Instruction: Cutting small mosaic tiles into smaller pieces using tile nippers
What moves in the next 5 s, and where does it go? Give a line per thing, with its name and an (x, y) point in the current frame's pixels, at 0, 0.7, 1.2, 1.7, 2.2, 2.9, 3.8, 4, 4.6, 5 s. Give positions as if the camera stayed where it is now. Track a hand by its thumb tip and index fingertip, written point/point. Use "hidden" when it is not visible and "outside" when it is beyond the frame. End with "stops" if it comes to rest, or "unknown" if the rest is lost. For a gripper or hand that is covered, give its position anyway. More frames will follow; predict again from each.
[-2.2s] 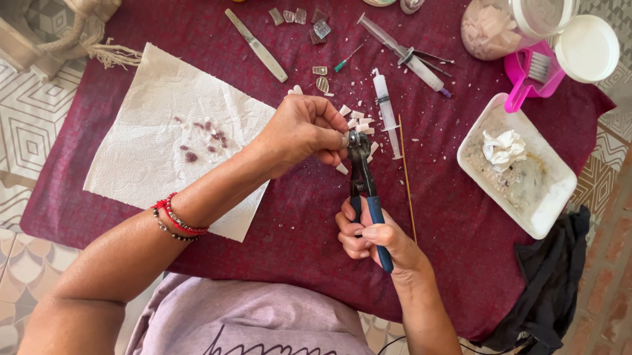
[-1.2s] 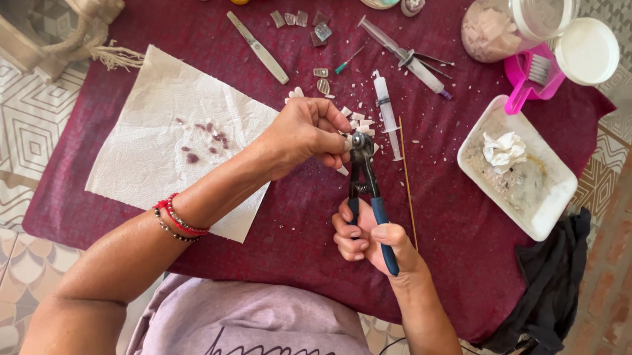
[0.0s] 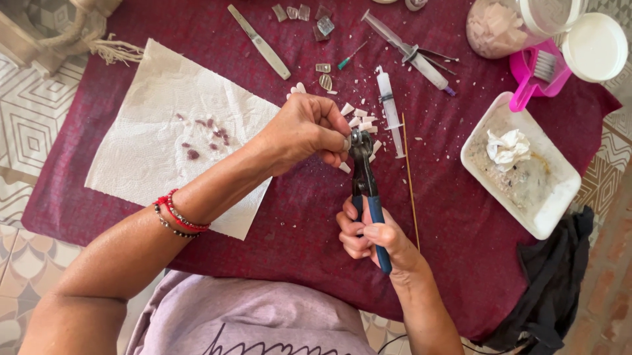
blue-handled tile nippers: (364, 188) (380, 179) (378, 179) (378, 180) (377, 181) (371, 192) (368, 194) stops
small pale pink tile piece: (349, 141) (356, 133) (348, 124) (352, 122) (355, 130) (351, 142) stops
left hand: (343, 147)/(350, 135) (356, 140)/(366, 126) (347, 127)/(359, 119) (343, 123)/(361, 114) (350, 131)/(353, 122) (345, 143)/(351, 135) stops
right hand: (363, 233)/(347, 214) (384, 221)/(358, 205) (382, 222)/(355, 205) (383, 222)/(355, 205) (382, 226)/(355, 206) (386, 246)/(349, 222) (380, 248)/(352, 224) (377, 248)/(349, 224) (377, 250)/(348, 225) (373, 247)/(347, 224)

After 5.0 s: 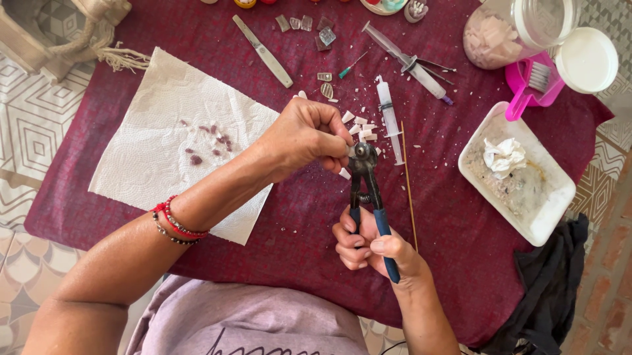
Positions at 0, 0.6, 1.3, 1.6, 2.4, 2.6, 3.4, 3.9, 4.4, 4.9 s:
left hand: (344, 151)/(351, 143) (344, 151)/(351, 144) (343, 150)/(349, 143) (344, 148)/(349, 142) (348, 146)/(352, 139) (349, 146)/(353, 139) (355, 146)/(358, 137) stops

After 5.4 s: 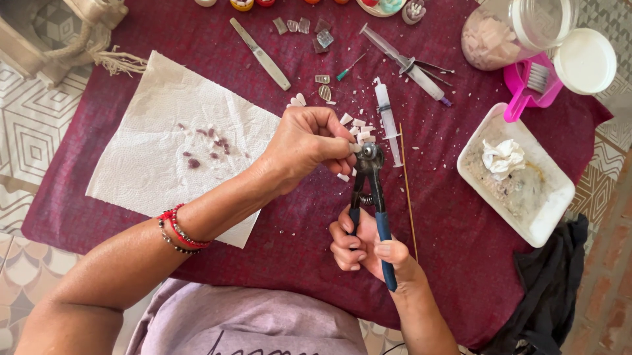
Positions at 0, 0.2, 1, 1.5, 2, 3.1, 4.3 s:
blue-handled tile nippers: (367, 201) (367, 201) (388, 198) (386, 197) (387, 201) (392, 199) (429, 197)
small pale pink tile piece: (355, 148) (355, 147) (327, 85) hidden hidden hidden hidden
left hand: (350, 149)/(353, 143) (349, 149)/(353, 143) (318, 88)/(339, 76) (314, 89)/(315, 91) (308, 87)/(306, 87) (301, 104)/(322, 82) (320, 106)/(334, 111)
right hand: (376, 258)/(342, 229) (374, 257)/(343, 230) (396, 248)/(367, 228) (393, 248)/(366, 227) (393, 252)/(365, 230) (396, 251)/(366, 228) (416, 251)/(384, 208)

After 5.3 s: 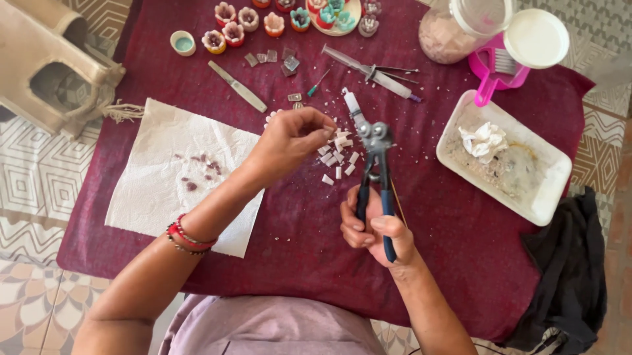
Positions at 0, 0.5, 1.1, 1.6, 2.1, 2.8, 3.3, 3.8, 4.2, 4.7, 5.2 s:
blue-handled tile nippers: (375, 181) (348, 189) (344, 191) (344, 189) (345, 189) (343, 190) (347, 186) (350, 187) (346, 191) (341, 195) (340, 194)
small pale pink tile piece: (330, 130) (324, 144) (322, 148) (323, 146) (323, 147) (323, 148) (325, 144) (318, 137) (324, 147) (316, 155) (316, 153)
left hand: (328, 137)/(334, 130) (325, 150)/(324, 140) (324, 153)/(324, 144) (323, 151)/(323, 141) (325, 151)/(324, 144) (324, 151)/(324, 144) (325, 148)/(329, 138) (316, 138)/(323, 134) (319, 147)/(324, 141) (313, 156)/(320, 150) (311, 156)/(320, 148)
right hand: (372, 226)/(350, 201) (355, 227)/(329, 213) (353, 230)/(333, 219) (344, 224)/(335, 217) (359, 229)/(331, 218) (350, 230)/(332, 220) (359, 221)/(335, 214) (362, 229)/(333, 214) (360, 234)/(331, 219) (359, 237)/(332, 224) (351, 233)/(335, 222)

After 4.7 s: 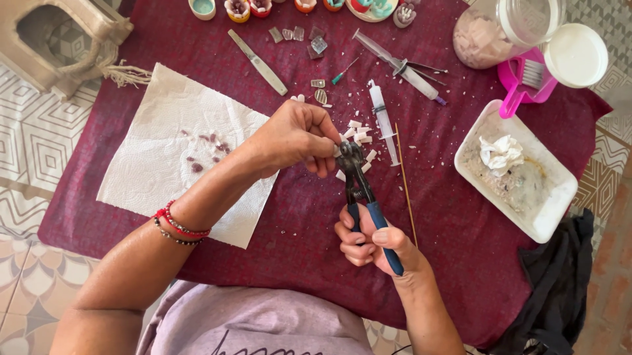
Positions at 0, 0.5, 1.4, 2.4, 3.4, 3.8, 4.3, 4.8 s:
blue-handled tile nippers: (358, 195) (357, 194) (355, 194) (358, 191) (360, 190) (360, 190) (375, 184) (370, 186)
small pale pink tile piece: (338, 150) (337, 148) (335, 147) (340, 144) (342, 142) (346, 142) (349, 134) (343, 133)
left hand: (334, 151)/(342, 145) (332, 150)/(342, 143) (333, 148)/(341, 141) (338, 146)/(343, 140) (341, 143)/(344, 137) (343, 143)/(346, 137) (347, 135)/(348, 133) (344, 140)/(349, 129)
right hand: (375, 242)/(345, 224) (366, 237)/(347, 222) (352, 235)/(343, 223) (367, 234)/(344, 220) (368, 234)/(344, 220) (362, 229)/(346, 219) (386, 229)/(354, 212) (380, 231)/(351, 214)

